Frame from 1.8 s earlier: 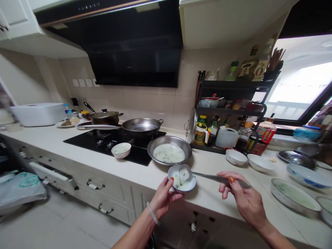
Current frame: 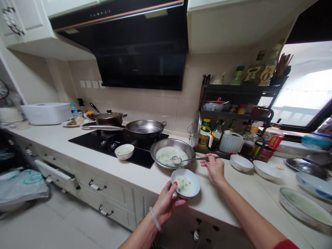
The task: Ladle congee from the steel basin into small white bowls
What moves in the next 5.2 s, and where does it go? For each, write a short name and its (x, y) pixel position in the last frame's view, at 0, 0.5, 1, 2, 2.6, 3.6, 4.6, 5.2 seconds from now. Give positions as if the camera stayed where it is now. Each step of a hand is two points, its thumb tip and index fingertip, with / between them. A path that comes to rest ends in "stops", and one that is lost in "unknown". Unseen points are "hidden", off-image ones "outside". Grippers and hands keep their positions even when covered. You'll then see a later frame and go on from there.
long-handled steel ladle: (193, 159) (195, 160) (198, 159) (219, 183) (195, 158) (195, 159) (211, 166) (216, 183)
right hand: (207, 154)/(208, 155) (208, 154)/(209, 156) (213, 154)/(214, 155) (243, 186)/(233, 184) (207, 154)/(204, 156) (209, 154)/(210, 155) (231, 161)/(230, 162) (236, 191)/(228, 186)

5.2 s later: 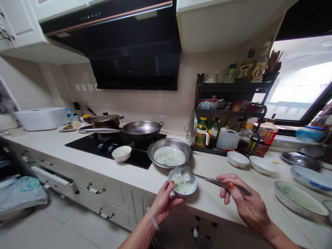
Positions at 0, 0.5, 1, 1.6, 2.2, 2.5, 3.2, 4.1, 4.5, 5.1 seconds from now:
long-handled steel ladle: (210, 180) (200, 159) (188, 160) (192, 158) (190, 159) (188, 160) (193, 157) stops
right hand: (229, 187)/(222, 182) (217, 152)/(215, 155) (198, 152)/(198, 155) (205, 152)/(205, 153) (202, 151)/(202, 153) (199, 152)/(199, 155) (203, 150)/(204, 153) (200, 151)/(200, 154) (203, 151)/(204, 153) (204, 151)/(205, 153)

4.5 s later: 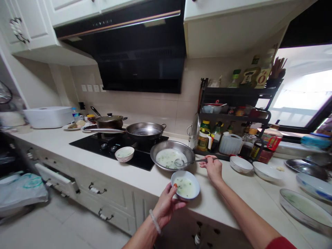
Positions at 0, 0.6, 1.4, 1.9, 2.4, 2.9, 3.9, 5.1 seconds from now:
long-handled steel ladle: (195, 162) (195, 161) (196, 161) (203, 160) (212, 182) (217, 182) (193, 160) (196, 162)
right hand: (206, 155)/(207, 157) (207, 155)/(208, 157) (209, 156)/(209, 157) (220, 156)/(220, 156) (236, 181)/(229, 180) (240, 178)/(238, 180) (203, 154)/(203, 157) (209, 156)/(209, 158)

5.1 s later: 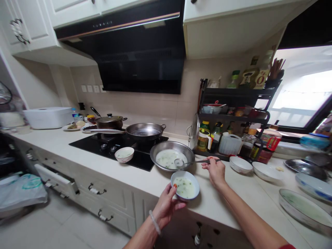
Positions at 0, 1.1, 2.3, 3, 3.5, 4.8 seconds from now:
long-handled steel ladle: (196, 162) (197, 162) (215, 180) (189, 164) (195, 163) (197, 163)
right hand: (208, 156)/(209, 158) (211, 156)/(212, 158) (238, 177)/(235, 178) (199, 157)/(197, 160) (207, 155)/(207, 158) (208, 156)/(208, 159)

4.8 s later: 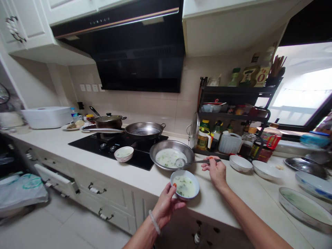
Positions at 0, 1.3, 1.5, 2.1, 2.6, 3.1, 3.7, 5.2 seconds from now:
long-handled steel ladle: (197, 162) (197, 163) (197, 163) (197, 163) (197, 164) (196, 164) (198, 162) (217, 178)
right hand: (208, 155)/(208, 158) (210, 160)/(211, 160) (210, 160)/(211, 160) (210, 159)/(211, 160) (210, 159)/(210, 160) (209, 159)/(210, 160) (212, 158)/(213, 159) (241, 175)/(238, 176)

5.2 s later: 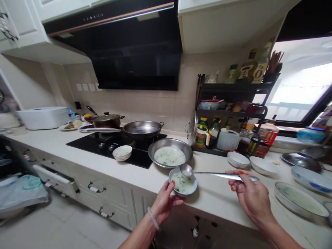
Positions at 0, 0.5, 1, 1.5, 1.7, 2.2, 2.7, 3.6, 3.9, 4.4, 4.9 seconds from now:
long-handled steel ladle: (214, 174) (195, 158) (189, 159) (191, 160) (192, 160) (193, 160) (196, 158) (215, 182) (219, 171) (189, 155) (174, 153)
left hand: (176, 182)/(175, 180) (175, 182)/(175, 180) (175, 182)/(175, 179) (175, 182)/(175, 179) (175, 182)/(175, 179) (175, 182)/(175, 179) (176, 182)/(175, 179) (174, 180)/(174, 180) (165, 176)/(161, 173) (181, 164)/(180, 154) (179, 159)/(178, 153)
right hand: (237, 171)/(235, 172) (207, 152)/(206, 155) (199, 152)/(199, 155) (204, 154)/(204, 155) (204, 154)/(204, 155) (205, 154)/(206, 156) (209, 154)/(209, 155) (238, 188)/(231, 183) (243, 169)/(240, 170) (193, 148)/(195, 151) (172, 151)/(171, 153)

